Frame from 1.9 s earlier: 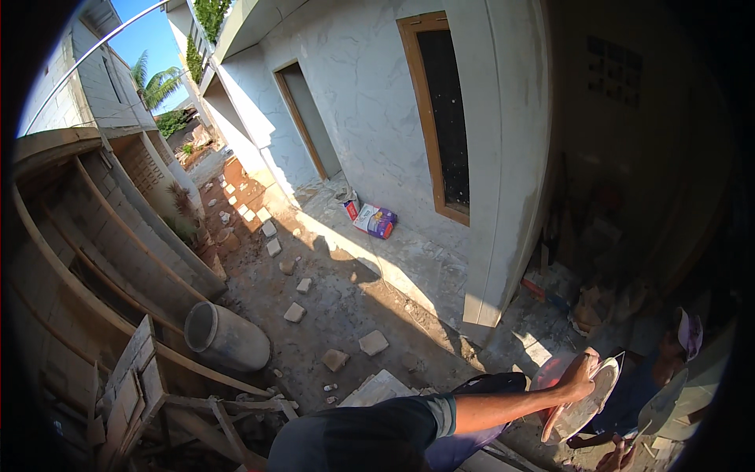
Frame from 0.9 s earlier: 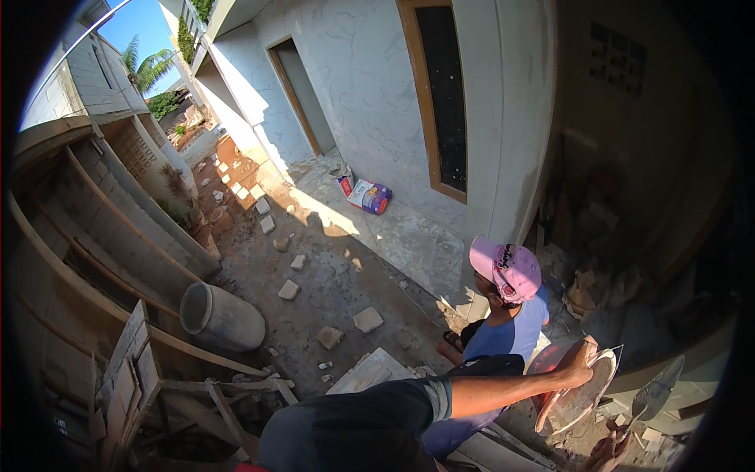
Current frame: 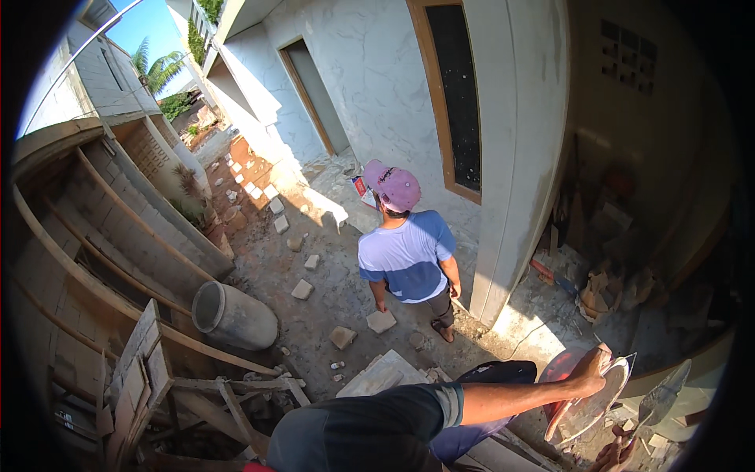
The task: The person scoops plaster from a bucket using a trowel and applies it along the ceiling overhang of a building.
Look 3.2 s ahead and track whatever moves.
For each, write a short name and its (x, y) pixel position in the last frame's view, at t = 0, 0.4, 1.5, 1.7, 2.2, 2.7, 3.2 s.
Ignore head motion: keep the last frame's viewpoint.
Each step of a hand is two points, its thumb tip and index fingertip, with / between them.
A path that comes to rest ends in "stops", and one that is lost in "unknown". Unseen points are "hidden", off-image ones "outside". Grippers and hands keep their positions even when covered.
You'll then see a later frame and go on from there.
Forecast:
plaster-coated orange bucket: (583, 395) (582, 390) (622, 363) (626, 379) (610, 378) (604, 390) (615, 377)
metal trowel with wooden handle: (659, 401) (659, 396) (651, 413) (635, 413) (582, 398) (579, 391) (601, 390)
left hand: (596, 375)/(606, 358) (590, 373)/(594, 365) (606, 344)/(605, 337) (609, 357)/(608, 348) (594, 368)/(598, 360) (592, 379)/(599, 368) (606, 353)/(605, 342)
right hand: (619, 439)/(621, 431) (620, 432)/(622, 426) (619, 460)/(612, 468) (608, 450)/(609, 459) (585, 416)/(587, 417) (561, 417)/(561, 419) (593, 417)/(574, 420)

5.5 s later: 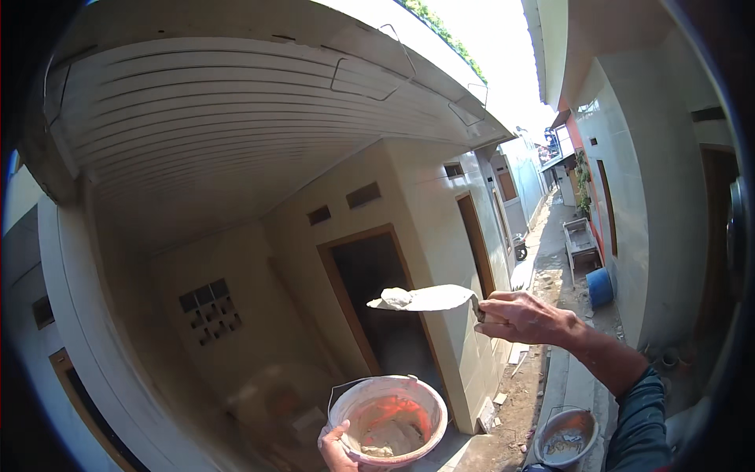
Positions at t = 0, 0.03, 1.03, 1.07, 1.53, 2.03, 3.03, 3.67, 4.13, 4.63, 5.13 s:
plaster-coated orange bucket: (387, 422) (391, 417) (327, 273) (331, 267) (323, 262) (324, 272) (327, 295) (322, 305) (326, 305) (331, 313) (334, 318)
metal trowel with wooden handle: (436, 299) (440, 283) (303, 15) (313, 11) outside outside outside outside outside outside outside
left hand: (342, 420)/(343, 428) (343, 417)/(343, 428) (244, 270)/(260, 249) (245, 262)/(263, 241) (232, 258)/(252, 237) unknown
right hand: (483, 332)/(480, 313) (484, 320)/(482, 302) (366, 11)/(375, 19) (380, 11)/(388, 17) (445, 6)/(461, 13) outside outside outside (413, 0)/(429, 5) outside outside

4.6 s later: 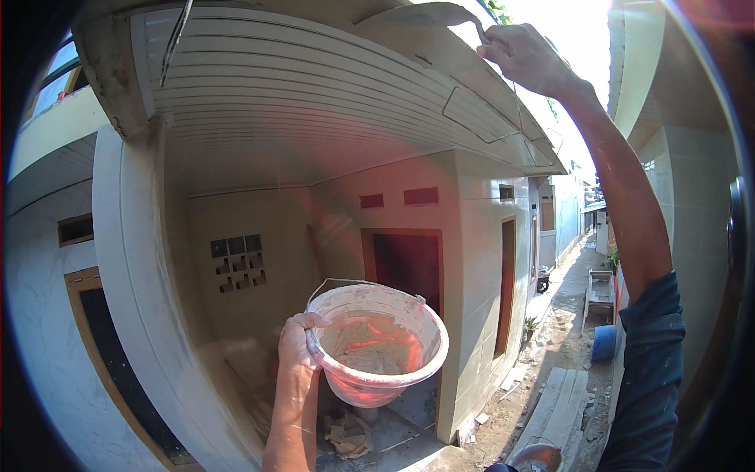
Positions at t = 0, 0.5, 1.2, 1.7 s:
metal trowel with wooden handle: (434, 15) outside outside (441, 16)
left hand: (322, 320)/(334, 303) (321, 323)/(330, 307) (313, 328)/(320, 311) (321, 333)/(315, 324)
right hand: (483, 48)/(496, 51) (420, 17)/(444, 33) (455, 28)/(467, 24) (484, 40)/(501, 51)

